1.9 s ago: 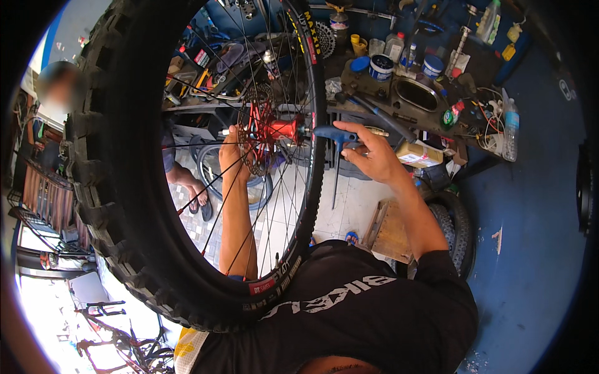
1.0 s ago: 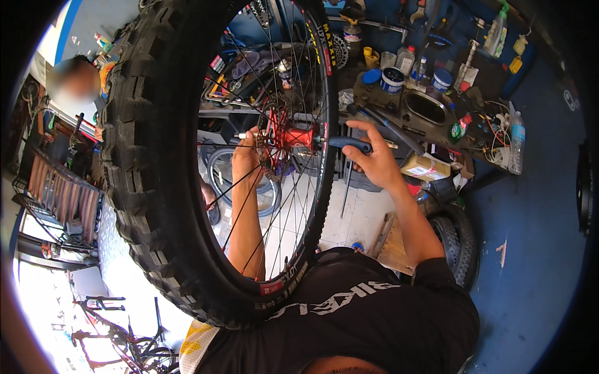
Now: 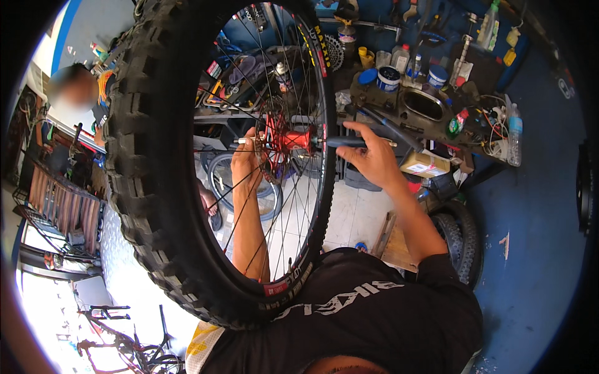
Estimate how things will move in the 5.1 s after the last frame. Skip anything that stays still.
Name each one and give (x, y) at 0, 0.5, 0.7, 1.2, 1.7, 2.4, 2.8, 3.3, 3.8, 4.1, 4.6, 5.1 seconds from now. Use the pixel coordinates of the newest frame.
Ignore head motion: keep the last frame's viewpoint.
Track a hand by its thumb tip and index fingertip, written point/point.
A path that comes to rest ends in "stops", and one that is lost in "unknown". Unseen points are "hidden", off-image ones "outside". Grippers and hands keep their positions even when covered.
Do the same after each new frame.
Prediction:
left hand: (246, 138)/(253, 129) (244, 139)/(252, 132) (244, 140)/(249, 128) (233, 129)/(237, 139) (237, 119)/(238, 141) (225, 133)/(238, 145) (231, 128)/(238, 149) (233, 125)/(236, 143) (234, 123)/(236, 141) (230, 128)/(235, 141) (230, 126)/(234, 138) (235, 122)/(237, 140)
right hand: (341, 149)/(351, 122) (349, 153)/(350, 136) (348, 153)/(348, 136) (344, 154)/(347, 137) (344, 151)/(350, 142) (349, 178)/(345, 171) (351, 183)/(350, 175) (345, 199)/(346, 198) (342, 227)/(340, 195) (335, 192)/(336, 185) (315, 192)/(335, 178) (314, 171)/(332, 173)

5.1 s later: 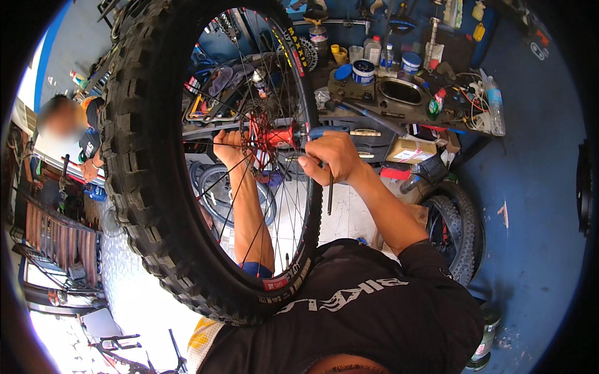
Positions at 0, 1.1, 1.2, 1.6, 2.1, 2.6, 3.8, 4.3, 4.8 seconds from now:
bicycle wheel with red hub and knobby tire: (268, 137) (267, 140) (267, 140) (266, 143) (264, 143) (265, 145) (258, 149) (261, 147) (266, 146)
blue T-handle hex wrench: (328, 132) (323, 147) (323, 148) (319, 135) (327, 134) (326, 138) (351, 109) (404, 115) hidden
left hand: (220, 129)/(224, 147) (220, 133)/(225, 150) (220, 133)/(224, 151) (220, 136)/(224, 153) (219, 138)/(225, 155) (222, 136)/(225, 152) (223, 154)/(234, 143) (223, 160)/(234, 152) (228, 156)/(232, 144)
right hand: (302, 163)/(320, 163) (294, 131)/(315, 144) (296, 136)/(317, 146) (309, 157)/(322, 152) (324, 133)/(315, 134) (321, 145)/(326, 154) (346, 118)/(343, 111) (409, 117)/(406, 108) (303, 140)/(307, 145)

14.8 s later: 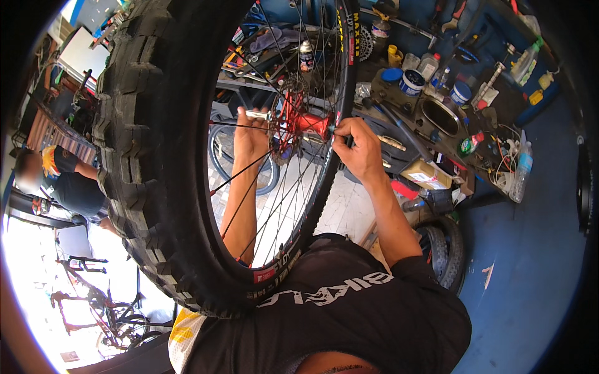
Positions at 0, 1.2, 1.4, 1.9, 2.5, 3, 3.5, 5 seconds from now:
hex key with silver socket: (256, 114) (253, 115) (250, 116) (256, 113) (255, 112) (234, 127) (260, 119) (258, 120)
hub axle with teal end: (332, 128) (331, 129) (330, 128) (335, 129) (335, 129) (337, 130) (336, 131) (343, 139)
left hand: (244, 111)/(256, 108) (250, 117)/(254, 103) (248, 118)/(248, 106) (247, 109)/(258, 109) (239, 114)/(251, 108) (224, 113)/(232, 121) (270, 113)/(274, 113) (273, 114)/(285, 110)
right hand: (338, 138)/(341, 133) (335, 134)/(338, 130) (334, 133)/(337, 131) (338, 136)/(342, 129) (337, 135)/(337, 121) (334, 136)/(338, 116) (333, 137)/(337, 125) (358, 147)/(350, 130)

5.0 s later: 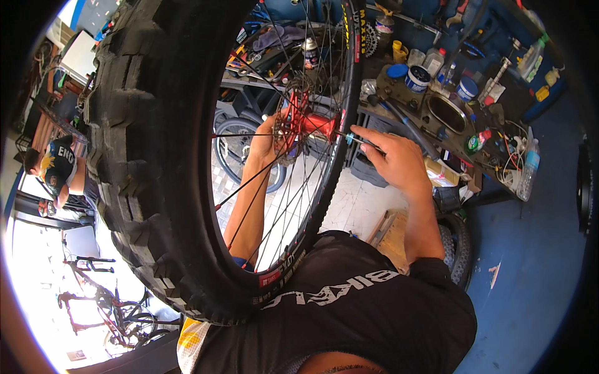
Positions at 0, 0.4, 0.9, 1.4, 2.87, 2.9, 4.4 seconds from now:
bicycle wheel with red hub and knobby tire: (305, 122) (306, 121) (305, 122) (301, 122) (288, 130) (287, 130) (288, 124)
hex key with silver socket: (266, 118) (270, 117) (269, 115) (257, 132) hidden hidden hidden
hub axle with teal end: (352, 138) (343, 131) (350, 133) (373, 147) (287, 180) (286, 180) (295, 173)
left hand: (282, 112)/(293, 108) (286, 111)/(296, 108) (280, 109)/(296, 108) (269, 128)/(276, 126) (288, 165)/(293, 168) (287, 163)/(293, 166) (222, 133)/(227, 130)
right hand: (367, 146)/(359, 129) (358, 139)/(349, 124) (362, 139)/(355, 126) (389, 163)/(384, 148) (321, 193)/(315, 190) (321, 193)/(318, 188) (286, 187)/(283, 181)

